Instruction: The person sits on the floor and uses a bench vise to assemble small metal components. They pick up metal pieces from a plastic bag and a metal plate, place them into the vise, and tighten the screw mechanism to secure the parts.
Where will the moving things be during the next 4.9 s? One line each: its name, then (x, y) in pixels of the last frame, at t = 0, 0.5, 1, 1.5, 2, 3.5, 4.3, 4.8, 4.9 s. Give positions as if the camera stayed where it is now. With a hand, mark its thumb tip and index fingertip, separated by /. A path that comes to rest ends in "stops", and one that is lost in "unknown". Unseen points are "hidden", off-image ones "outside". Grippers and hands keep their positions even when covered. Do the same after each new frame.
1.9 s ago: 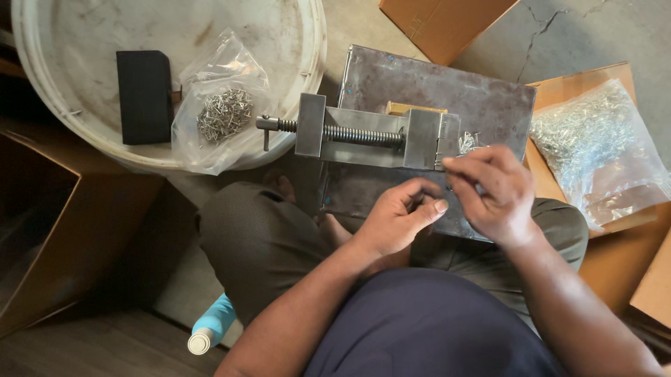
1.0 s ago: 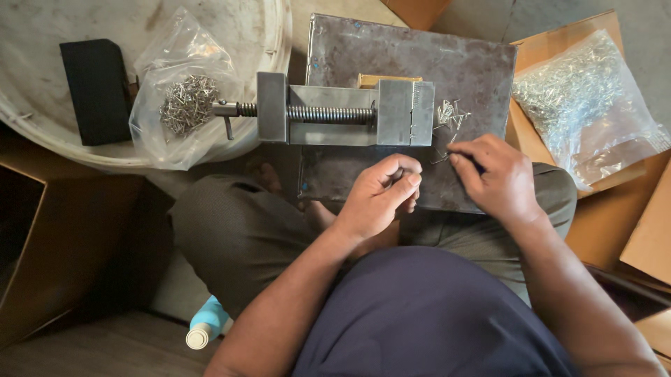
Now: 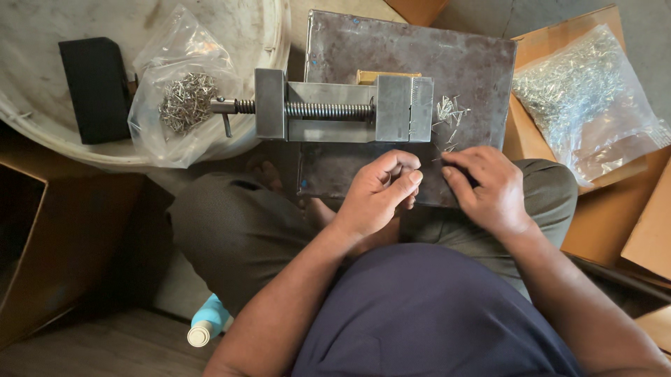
small metal pin: (437, 159) (435, 161) (436, 171) (438, 173) (435, 171) (420, 131) hidden hidden hidden
left hand: (416, 176)/(420, 171) (420, 178)/(423, 171) (431, 185)/(431, 182) (424, 182)/(425, 188) (428, 185)/(428, 191) (424, 184)/(426, 174) (418, 177)/(423, 167) stops
right hand: (446, 168)/(447, 155) (441, 166)/(442, 160) (446, 169)/(440, 167) (440, 176)/(437, 174) (440, 175)/(437, 174) (432, 137)/(431, 128) (469, 132)/(470, 123) (446, 161)/(450, 150) (450, 158)/(457, 140)

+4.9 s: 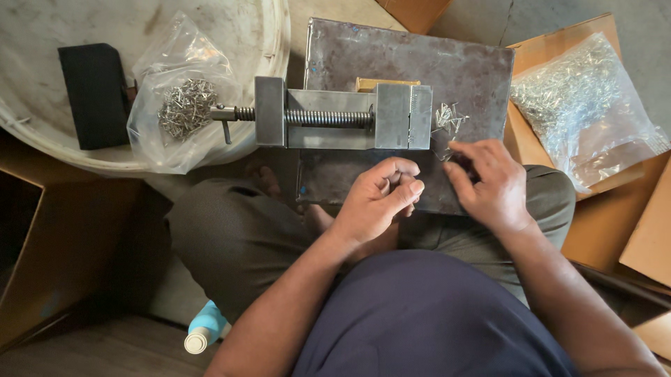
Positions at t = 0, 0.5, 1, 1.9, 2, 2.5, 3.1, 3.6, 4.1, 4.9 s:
small metal pin: hidden (451, 152) (441, 181) (426, 176) (432, 166) (420, 130) (417, 134) hidden hidden hidden
left hand: (417, 186)/(419, 176) (419, 188)/(421, 178) (431, 190)/(433, 179) (418, 176)/(423, 186) (415, 177)/(425, 178) (424, 187)/(426, 177) (423, 190)/(425, 180) (417, 186)/(421, 177) (420, 186)/(423, 176) (431, 191)/(432, 191)
right hand: (448, 165)/(454, 148) (454, 153)/(458, 149) (455, 176)/(448, 183) (432, 180)/(436, 172) (441, 168)/(443, 160) (435, 132)/(434, 126) (430, 140)/(427, 127) (457, 141)/(458, 132) (439, 135)/(439, 125) (437, 172)/(440, 165)

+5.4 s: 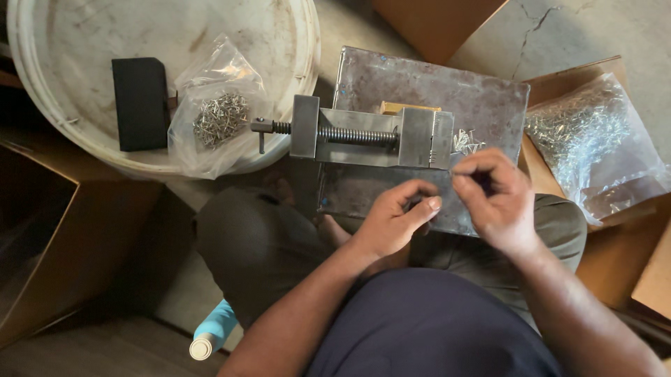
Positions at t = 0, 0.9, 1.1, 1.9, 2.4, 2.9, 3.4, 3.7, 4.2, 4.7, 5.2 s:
small metal pin: (451, 174) (438, 153) hidden hidden hidden hidden hidden hidden hidden hidden hidden
small metal pin: hidden hidden hidden (463, 178) (458, 171) (461, 172) (449, 196) (442, 202) (437, 196) (430, 148) (428, 150)
left hand: (435, 204)/(439, 201) (443, 208)/(443, 202) (437, 206)/(438, 199) (435, 207)/(437, 199) (433, 206)/(435, 199) (433, 207)/(435, 201) (441, 209)/(442, 192) (436, 203)/(442, 203) (418, 191)/(423, 200) (422, 196)/(427, 203) (426, 200)/(433, 205)
right hand: (460, 179)/(462, 171) (452, 157)/(452, 147) (492, 153)/(495, 146) (471, 182)/(475, 175) (466, 173)/(469, 171) (468, 177)/(471, 172) (460, 200)/(454, 201) (445, 205)/(443, 206) (449, 198)/(454, 193) (443, 148)/(445, 142) (436, 156)/(437, 146)

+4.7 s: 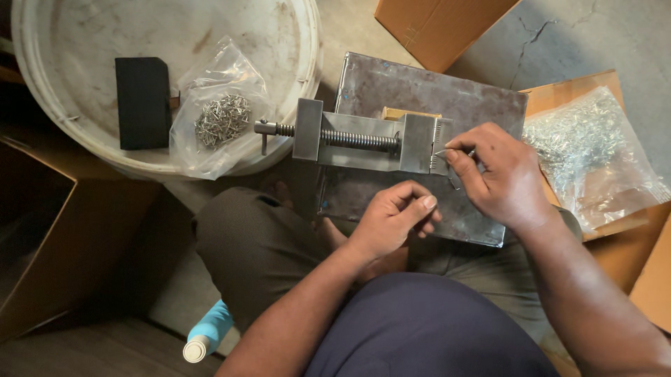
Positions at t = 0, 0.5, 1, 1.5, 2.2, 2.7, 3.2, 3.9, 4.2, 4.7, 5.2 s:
small metal pin: hidden hidden hidden (444, 210) (454, 220) (455, 157) (452, 157) hidden hidden hidden hidden
small metal pin: hidden hidden hidden hidden hidden hidden hidden (466, 191) (462, 198) (455, 210) (447, 222)
left hand: (429, 200)/(434, 207) (433, 204)/(439, 209) (441, 216)/(445, 212) (446, 218)/(445, 208) (456, 229)/(450, 219) (450, 217)/(445, 208) (454, 218)/(448, 211) (446, 214)/(442, 207) (440, 214)/(436, 205) (440, 222)/(436, 206) (450, 229)/(452, 225)
right hand: (452, 152)/(455, 147) (445, 161)/(447, 151) (463, 200)/(460, 190) (451, 211)/(455, 205) (463, 218)/(459, 221) (466, 155)/(470, 152) (461, 158)/(463, 151) (476, 186)/(482, 181) (469, 189)/(474, 185) (463, 211)/(468, 208) (457, 212)/(451, 224)

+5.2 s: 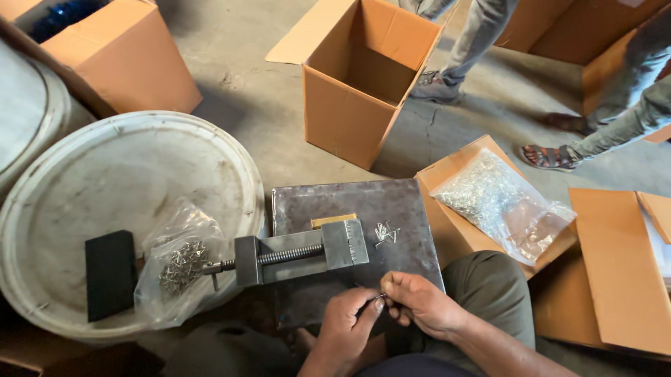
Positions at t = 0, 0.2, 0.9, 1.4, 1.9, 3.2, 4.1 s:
small metal pin: (380, 296) (377, 287) (368, 252) (362, 252) (360, 248) hidden hidden
left hand: (381, 303)/(383, 298) (384, 300)/(385, 297) (378, 286)/(378, 278) (379, 288)/(378, 278) (380, 291)/(378, 280) (379, 292)/(374, 283) (376, 288)/(368, 277)
right hand: (387, 285)/(386, 297) (390, 284)/(388, 294) (379, 252)/(381, 248) (370, 253)/(372, 248) (369, 250)/(372, 244) (393, 231)/(394, 212) (391, 261)/(391, 255)

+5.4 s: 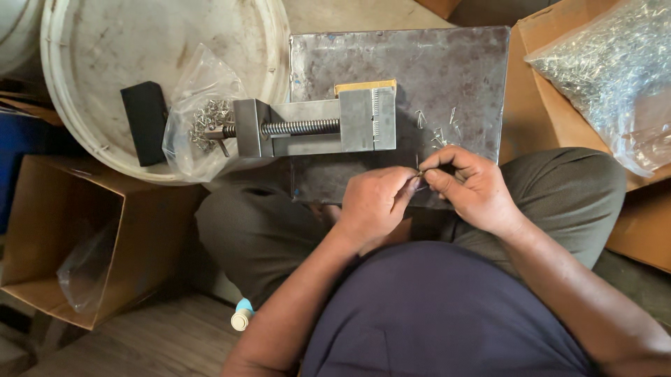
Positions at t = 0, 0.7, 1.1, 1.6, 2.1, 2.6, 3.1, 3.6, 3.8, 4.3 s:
small metal pin: (420, 174) (389, 136) (383, 135) hidden hidden hidden hidden hidden hidden hidden
small metal pin: hidden hidden hidden hidden (416, 189) (441, 167) (427, 170) (412, 144) (397, 136) (393, 139)
left hand: (417, 183)/(414, 180) (413, 182)/(408, 166) (411, 187)/(409, 169) (396, 174)/(397, 165) (395, 171)/(394, 161) (424, 182)/(421, 157) (423, 185)/(420, 182) (415, 178)/(417, 162) (417, 186)/(417, 166) (418, 184)/(415, 175)
right hand: (428, 175)/(423, 167) (406, 138)/(407, 131) (397, 135)/(396, 129) (419, 129)/(415, 117) (420, 193)/(423, 182) (448, 165)/(442, 168) (438, 177)/(438, 168) (422, 142)/(426, 135) (411, 134)/(414, 128) (404, 142)/(401, 133)

